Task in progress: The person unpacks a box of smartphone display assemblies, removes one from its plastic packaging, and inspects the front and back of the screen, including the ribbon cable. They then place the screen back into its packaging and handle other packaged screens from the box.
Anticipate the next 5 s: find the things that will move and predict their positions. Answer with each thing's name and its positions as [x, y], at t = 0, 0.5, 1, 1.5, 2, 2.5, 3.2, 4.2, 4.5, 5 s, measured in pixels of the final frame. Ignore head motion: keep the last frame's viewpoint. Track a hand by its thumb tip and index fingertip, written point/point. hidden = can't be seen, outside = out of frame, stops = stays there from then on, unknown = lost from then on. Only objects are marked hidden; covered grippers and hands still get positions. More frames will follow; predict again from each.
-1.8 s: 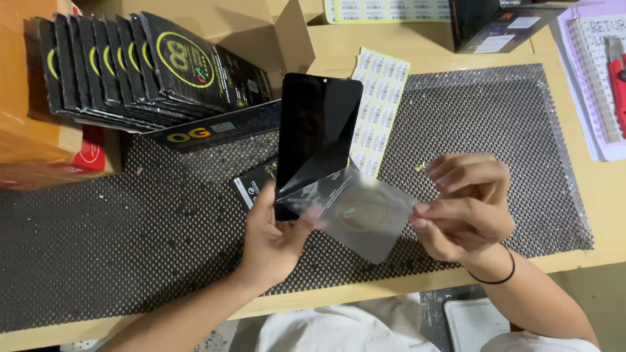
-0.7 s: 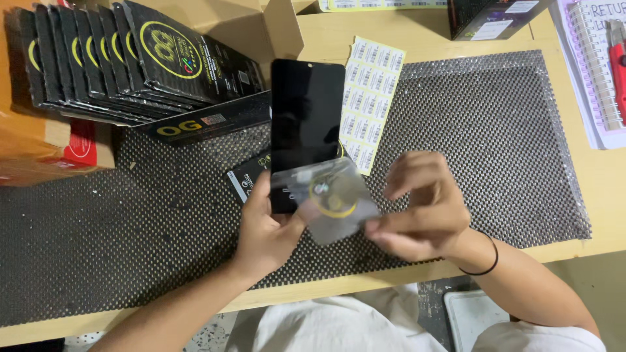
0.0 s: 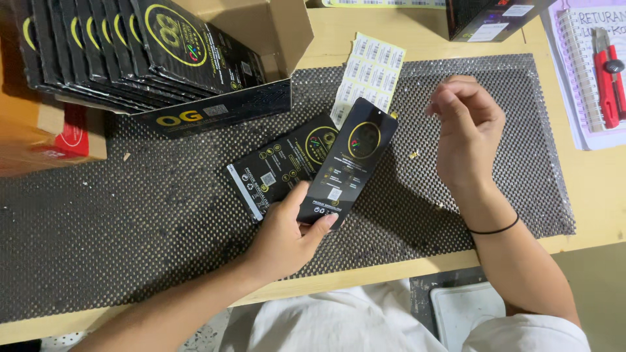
phone screen with printed protective film: [349, 163] [332, 148] [340, 163] [337, 155] [345, 158] [347, 166] [332, 186] [333, 195] [327, 198] [332, 202]
left hand: [332, 218]/[321, 186] [319, 207]/[313, 175] [332, 216]/[325, 184] [331, 212]/[321, 182] [333, 208]/[331, 188] [306, 196]/[315, 218] [312, 197]/[315, 215] [303, 182]/[315, 215] [307, 191]/[315, 202] [307, 190]/[307, 221]
right hand: [442, 92]/[441, 90] [335, 207]/[311, 201] [390, 127]/[371, 113] [377, 144]/[358, 145] [347, 170]/[336, 172] [349, 176]/[336, 178] [344, 198]/[336, 203] [342, 202]/[330, 209] [344, 206]/[335, 212] [345, 207]/[335, 213]

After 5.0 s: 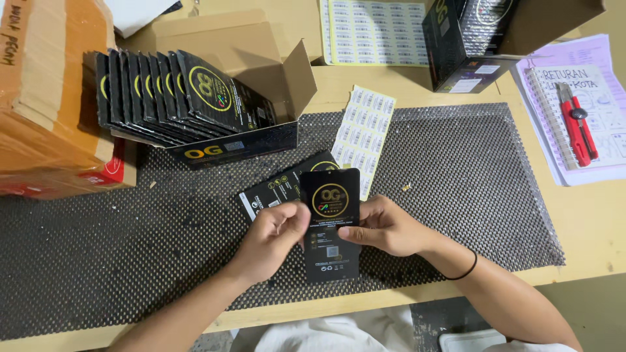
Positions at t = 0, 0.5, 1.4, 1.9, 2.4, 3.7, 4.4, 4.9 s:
phone screen with printed protective film: [331, 225] [340, 231] [339, 223] [384, 147] [405, 130] hidden hidden hidden
black OG screen sleeve: [286, 188] [286, 188] [286, 188] [308, 191] [321, 198] [298, 220] [229, 94] [226, 98]
left hand: [309, 213]/[308, 242] [327, 228]/[312, 248] [324, 224]/[329, 213] [326, 222]/[299, 167] [331, 226]/[305, 180] [291, 197]/[289, 179] [253, 108]/[212, 81] [306, 197]/[295, 194]
right hand: [342, 230]/[333, 236] [345, 217]/[338, 211] [354, 207]/[341, 200] [410, 146]/[441, 103] [436, 130]/[467, 101] [366, 205]/[350, 170] [361, 195]/[349, 196] [358, 181]/[348, 178]

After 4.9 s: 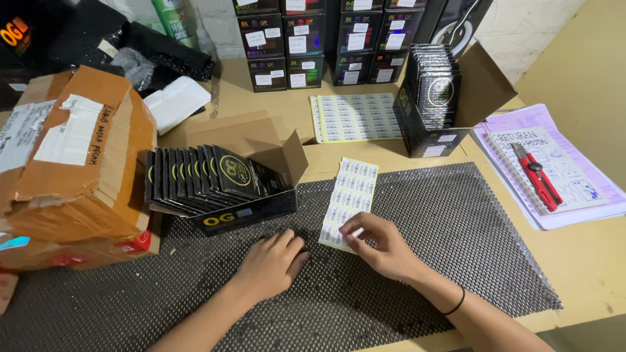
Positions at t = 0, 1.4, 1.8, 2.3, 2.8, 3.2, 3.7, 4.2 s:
open black OG box of packaged screens: [229, 189] [268, 106] [252, 108] [253, 117] stops
open black OG box of packaged screens: [434, 103] [434, 103] [434, 103] [434, 103] [440, 98] [361, 100] [306, 105] [304, 107]
left hand: [306, 256]/[297, 253] [305, 255]/[298, 251] [304, 255]/[298, 248] [304, 256]/[298, 254] [298, 249]/[293, 250] [306, 251]/[301, 251] [305, 254]/[297, 252] [256, 182]/[217, 158]
right hand: [347, 236]/[339, 235] [269, 138]/[305, 113] [225, 150]/[277, 132] [396, 144]/[433, 140] [425, 125]/[473, 116] [353, 134]/[395, 117] [281, 144]/[327, 124] [294, 152]/[324, 123]

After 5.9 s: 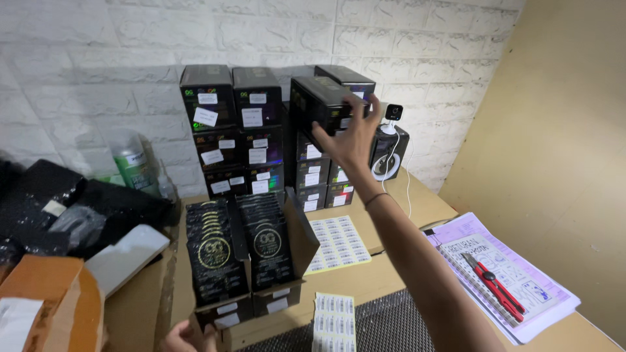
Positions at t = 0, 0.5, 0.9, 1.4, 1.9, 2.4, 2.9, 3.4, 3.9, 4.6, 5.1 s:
black OG Original Super box: [325, 105] [409, 327] outside outside outside outside stops
left hand: [212, 333]/[190, 326] outside/[258, 351] outside outside outside outside outside outside outside outside outside
right hand: [317, 127]/[344, 101] outside/[482, 310] outside outside outside outside outside outside outside outside/[286, 334] [280, 301]/[297, 302]

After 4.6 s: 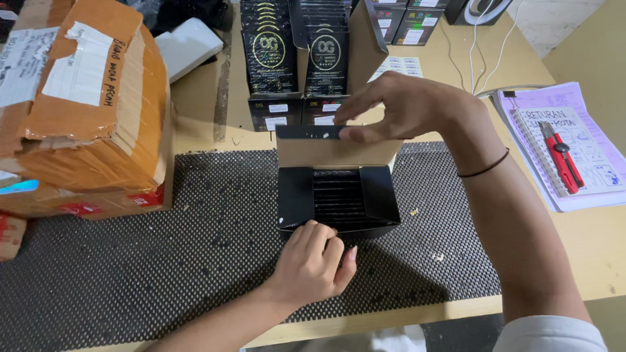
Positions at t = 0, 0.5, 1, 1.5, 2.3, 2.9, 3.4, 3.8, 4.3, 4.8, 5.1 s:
black OG Original Super box: [337, 196] [337, 195] [340, 197] [340, 195] [339, 195] [337, 197] [339, 201] [338, 203] [390, 164] [393, 157] [403, 168]
left hand: [353, 249]/[333, 256] [352, 251]/[332, 255] [353, 251]/[331, 256] [347, 248]/[340, 212] [290, 193]/[275, 208] [282, 191]/[274, 201] [282, 193]/[274, 203] [263, 187]/[259, 206] [279, 209]/[261, 191] [427, 266]/[358, 183] [425, 254]/[376, 188]
right hand: [347, 141]/[335, 125] [334, 95]/[351, 101] [325, 159]/[342, 155] [373, 162]/[338, 138] [390, 178]/[370, 162] [352, 216]/[332, 161] [333, 238]/[328, 151] [334, 238]/[332, 169] [418, 199]/[407, 157] [447, 181]/[392, 174] [454, 184]/[394, 179]

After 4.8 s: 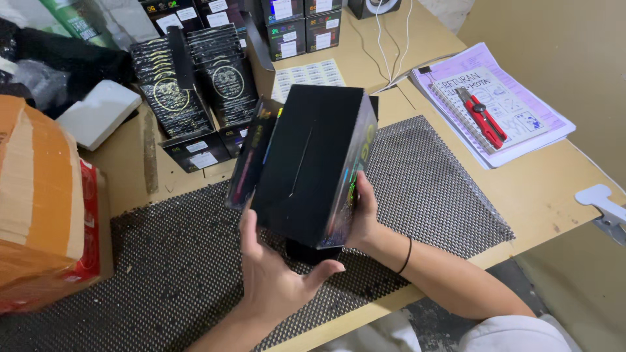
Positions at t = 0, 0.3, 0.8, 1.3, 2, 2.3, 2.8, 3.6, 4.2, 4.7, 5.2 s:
black OG Original Super box: [305, 166] [301, 179] [283, 179] [182, 194] [262, 223] [247, 224] [211, 218] [198, 221] [198, 223] [196, 222] [195, 211]
stack of black packaged screens: hidden hidden hidden [285, 200] [330, 137] [352, 116] [350, 117] [313, 170] [300, 177] [310, 175] [314, 173]
left hand: [338, 268]/[250, 208] [333, 257]/[261, 210] [304, 261]/[228, 216] [153, 272]/[205, 235] [242, 295]/[254, 312] [255, 299]/[228, 245] [270, 278]/[232, 258] [266, 245]/[240, 245] [272, 251]/[253, 243] [261, 251]/[251, 239] [242, 233]/[233, 224]
right hand: [359, 175]/[312, 182] [365, 177]/[309, 188] [343, 181]/[303, 185] [327, 190]/[300, 204] [379, 135]/[340, 122] [395, 113]/[360, 101] [387, 97]/[369, 112] [329, 152]/[328, 161] [289, 159]/[322, 186] [315, 157]/[349, 179] [327, 153]/[353, 171]

